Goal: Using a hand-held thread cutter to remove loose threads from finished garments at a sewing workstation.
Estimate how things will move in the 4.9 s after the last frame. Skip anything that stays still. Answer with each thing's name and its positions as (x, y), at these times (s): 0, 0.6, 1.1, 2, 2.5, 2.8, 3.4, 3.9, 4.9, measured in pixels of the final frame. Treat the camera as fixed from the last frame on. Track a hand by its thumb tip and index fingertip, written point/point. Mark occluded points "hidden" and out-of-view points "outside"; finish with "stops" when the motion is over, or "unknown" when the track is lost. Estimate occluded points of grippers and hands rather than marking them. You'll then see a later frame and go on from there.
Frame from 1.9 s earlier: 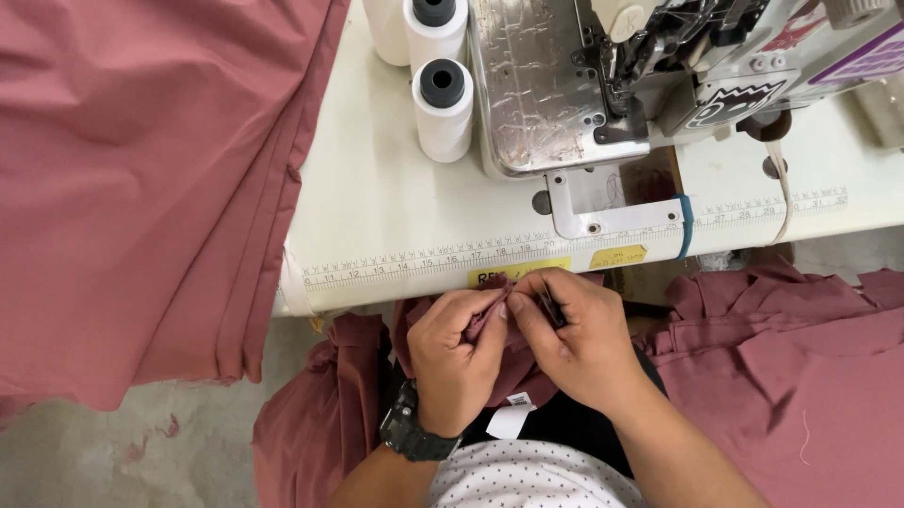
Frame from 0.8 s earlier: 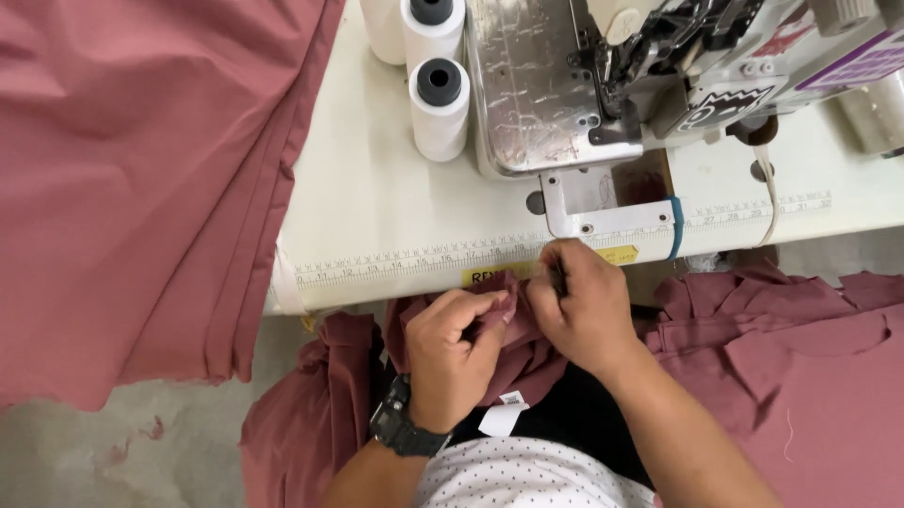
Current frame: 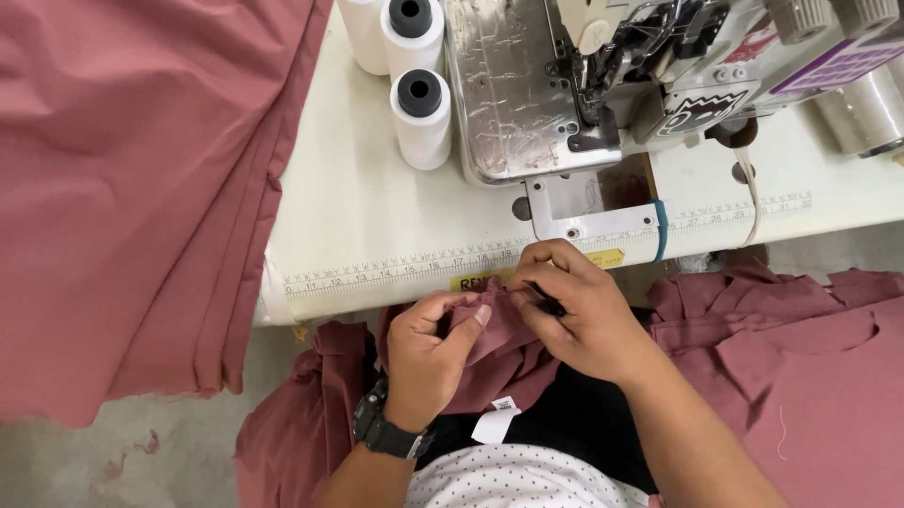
black thread snips: (548, 302) (543, 310) (529, 336) (550, 355) (648, 296) (565, 302) (893, 200) (547, 306) (508, 291)
dusty pink garment: (497, 360) (495, 360) (482, 367) (487, 363) (495, 352) (498, 365) (493, 350) (499, 368) (474, 335)
left hand: (485, 309)/(485, 300) (482, 310)/(485, 304) (484, 309)/(475, 322) (479, 309)/(482, 306) (460, 303)/(462, 304) (496, 325)/(491, 319) (451, 316)/(444, 320) (472, 341)/(460, 341) (407, 284)/(395, 269)
right hand: (516, 299)/(508, 289) (507, 304)/(499, 291) (498, 330)/(500, 339) (525, 358)/(508, 352) (615, 301)/(595, 290) (515, 315)/(505, 299) (795, 202)/(801, 197) (519, 341)/(485, 296) unknown

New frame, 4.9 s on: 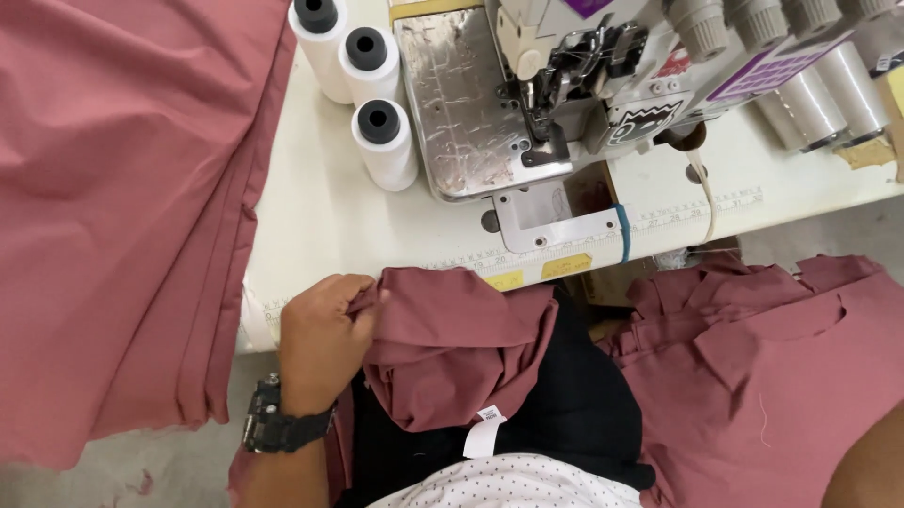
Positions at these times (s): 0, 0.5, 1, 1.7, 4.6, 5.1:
black thread snips: (482, 301) (464, 295) (769, 160) outside hidden hidden
dusty pink garment: (455, 346) (456, 364) (446, 340) (444, 338) (639, 379) outside
left hand: (386, 301)/(374, 287) (364, 339)/(420, 306) (342, 306)/(373, 284) (344, 296)/(362, 283) outside unknown

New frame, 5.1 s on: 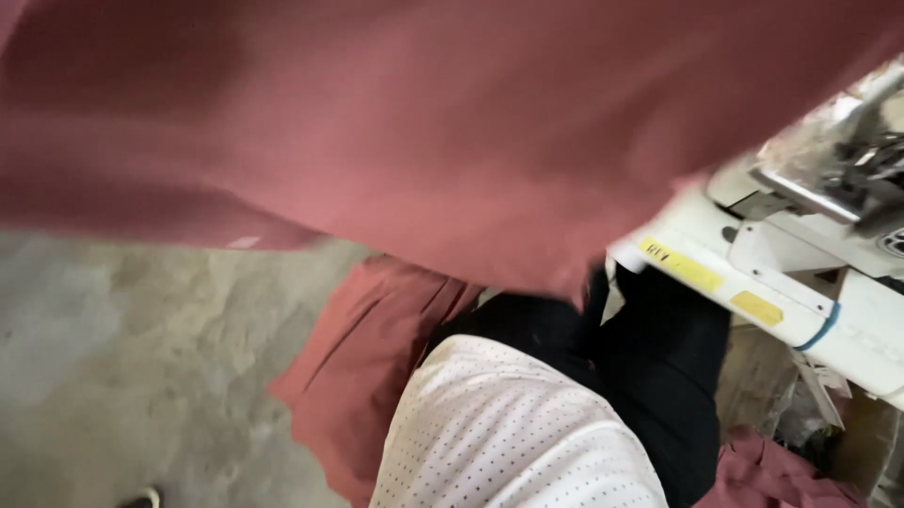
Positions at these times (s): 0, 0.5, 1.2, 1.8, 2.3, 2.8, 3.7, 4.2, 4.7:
black thread snips: hidden hidden (715, 259) (771, 272) (608, 234) (601, 165) (588, 268) (521, 117) (705, 484)
dusty pink garment: (655, 311) (485, 353) (392, 323) (429, 306) stops
dusty pink garment: hidden hidden hidden hidden (540, 101) (528, 106) (508, 177) (505, 203) (582, 335)

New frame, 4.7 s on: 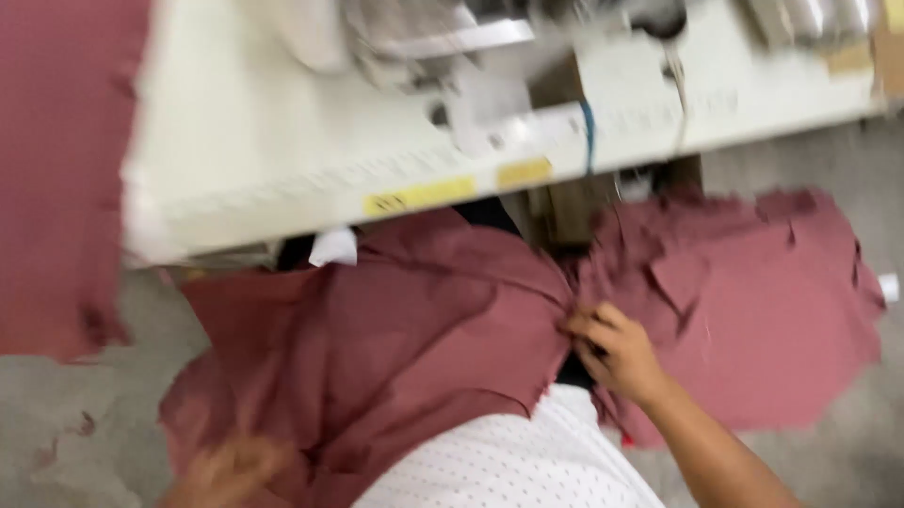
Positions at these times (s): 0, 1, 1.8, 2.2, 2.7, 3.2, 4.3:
black thread snips: (593, 347) (685, 321) (548, 364) (541, 358) (617, 295) (644, 299) (604, 302)
dusty pink garment: (403, 339) (463, 305) (450, 290) (449, 287) (488, 298) (433, 278) (413, 276)
left hand: outside/(274, 453) (570, 404)/(548, 408) (529, 373)/(522, 379) (531, 373)/(519, 376) (549, 164)/(541, 179) (616, 336)/(585, 292) (558, 305)/(559, 288)
right hand: (582, 344)/(560, 327) (640, 317)/(639, 311) (556, 380)/(554, 346) (560, 367)/(546, 347) (606, 304)/(606, 273) (625, 277)/(618, 274) (577, 305)/(577, 306)

